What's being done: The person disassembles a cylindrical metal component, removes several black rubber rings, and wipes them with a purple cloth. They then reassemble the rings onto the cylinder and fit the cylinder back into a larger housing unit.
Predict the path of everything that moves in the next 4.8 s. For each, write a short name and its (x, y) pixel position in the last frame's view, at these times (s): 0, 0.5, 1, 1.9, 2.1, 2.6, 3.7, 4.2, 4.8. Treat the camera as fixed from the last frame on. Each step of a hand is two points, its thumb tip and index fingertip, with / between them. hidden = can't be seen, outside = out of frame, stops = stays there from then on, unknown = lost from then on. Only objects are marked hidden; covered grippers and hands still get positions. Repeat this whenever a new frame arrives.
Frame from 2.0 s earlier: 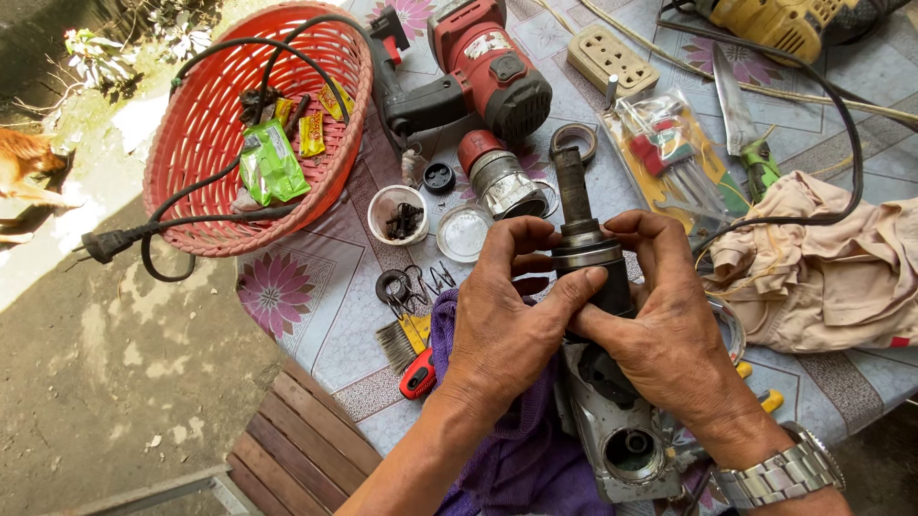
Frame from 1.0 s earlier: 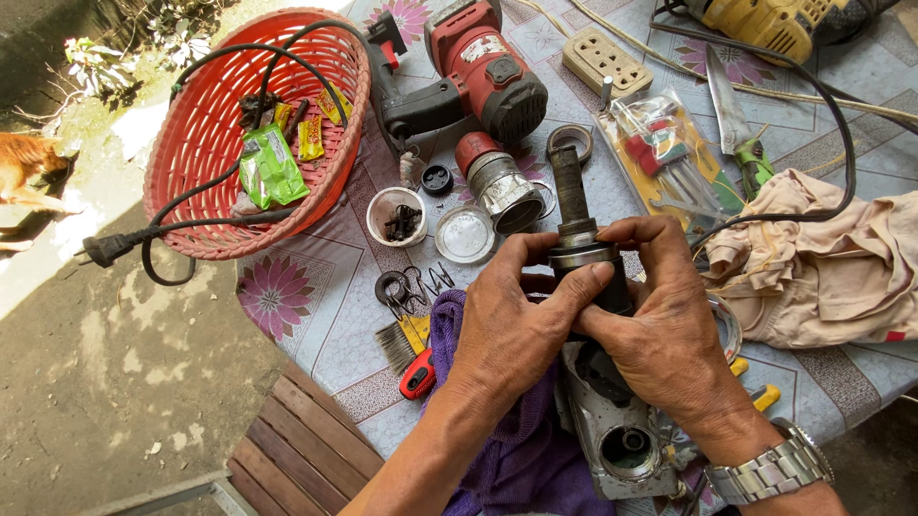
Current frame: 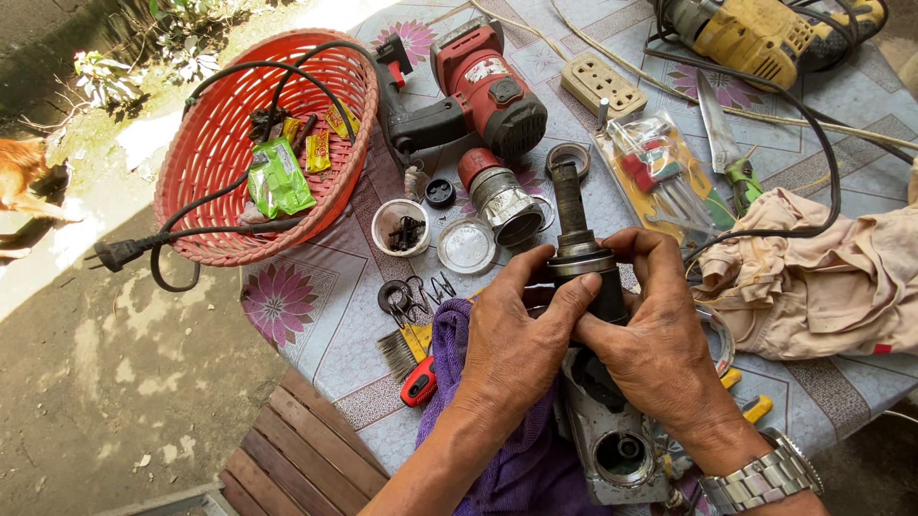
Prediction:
metal drill gear housing with cylindrical shaft: (595, 341) (597, 339) (598, 338) (600, 339) (602, 339) (604, 339) (595, 349) (584, 356) (580, 362)
black rubber ring: (578, 255) (581, 257) (583, 256) (585, 256) (588, 255) (588, 254) (580, 270) (563, 282) (555, 289)
left hand: (592, 282)/(557, 248) (588, 284)/(561, 257) (584, 282)/(564, 260) (574, 283)/(561, 266) (563, 272)/(558, 262) (519, 255)/(531, 250) (576, 276)/(572, 272) (547, 290)/(548, 285) (525, 301)/(524, 284)
right hand: (560, 307)/(608, 244) (560, 305)/(608, 246) (562, 304)/(610, 246) (569, 310)/(613, 245) (567, 307)/(613, 243) (563, 313)/(616, 245) (556, 332)/(603, 278) (538, 353)/(574, 285) (530, 364)/(555, 280)

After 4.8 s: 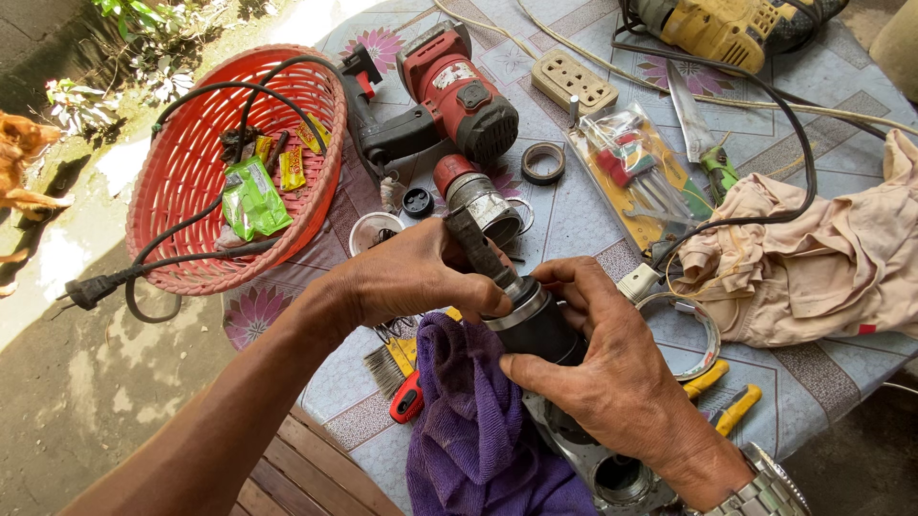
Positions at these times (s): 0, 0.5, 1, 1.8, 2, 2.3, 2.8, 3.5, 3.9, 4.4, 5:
metal drill gear housing with cylindrical shaft: (556, 361) (556, 359) (559, 356) (591, 350) (600, 347) (610, 348) (609, 350) (604, 346) stops
black rubber ring: (516, 292) (493, 259) (467, 178) (534, 286) (540, 292) stops
thin silver metal ring: (515, 215) (515, 215) (515, 215) (515, 215) (515, 215) (524, 203) (541, 183) (567, 152) (590, 267) (595, 278) (594, 281)
left hand: (496, 305)/(498, 287) (487, 252)/(490, 255) (453, 170)/(473, 167) (519, 275)/(520, 266) (516, 268)/(520, 265) (531, 208)/(519, 183) (511, 227)/(513, 212) (550, 153)/(562, 142) (569, 248)/(602, 223) (556, 315)/(604, 264) (579, 277)/(551, 266)
right hand: (506, 368)/(527, 281) (510, 361)/(531, 262) (512, 354)/(534, 267) (552, 338)/(606, 264) (561, 336)/(626, 265) (572, 332)/(636, 266) (570, 333)/(632, 271) (567, 329)/(630, 265) (563, 335)/(634, 236) (564, 332)/(624, 244) (560, 344)/(627, 257)

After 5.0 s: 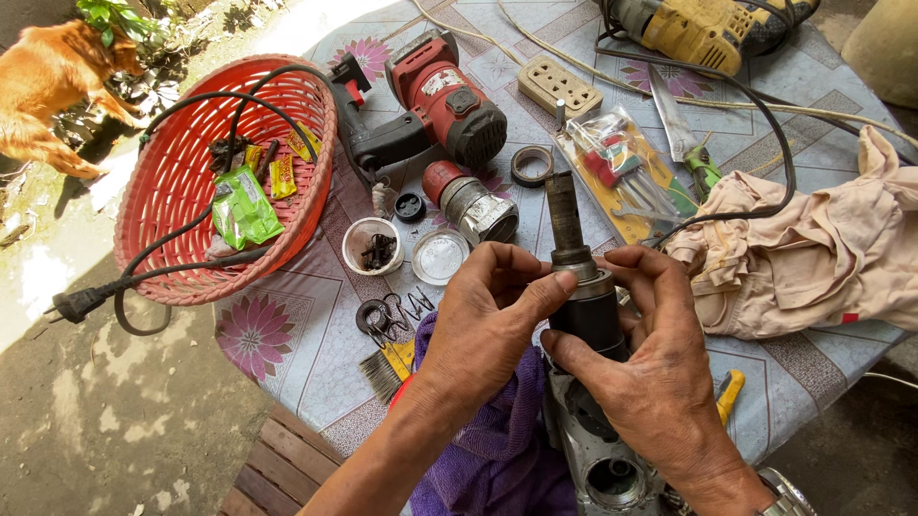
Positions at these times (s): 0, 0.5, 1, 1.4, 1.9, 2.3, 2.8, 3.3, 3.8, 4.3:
metal drill gear housing with cylindrical shaft: (591, 348) (597, 349) (609, 366) (609, 372) (602, 365) (595, 363) (597, 360) (592, 361) (582, 359) (575, 347)
black rubber ring: (531, 292) (531, 292) (531, 292) (539, 295) (533, 198) (595, 219) (592, 274) (587, 276) (570, 289) (560, 271)
thin silver metal ring: (582, 280) (588, 282) (603, 297) (602, 304) (594, 296) (587, 292) (591, 295) hidden hidden hidden
left hand: (568, 276)/(541, 267) (576, 285)/(545, 262) (498, 248)/(500, 241) (530, 316)/(530, 278) (516, 172)/(523, 186) (580, 206)/(570, 204) (574, 283)/(580, 264) (570, 285)/(558, 277) (568, 330)/(563, 277) (557, 315)/(518, 257)
right hand: (551, 342)/(614, 256) (609, 284)/(617, 261) (618, 308)/(631, 273) (615, 314)/(627, 277) (607, 303)/(616, 272) (602, 300)/(616, 260) (608, 296)/(611, 255) (599, 300)/(598, 263) (586, 301)/(592, 272) (555, 322)/(589, 260)

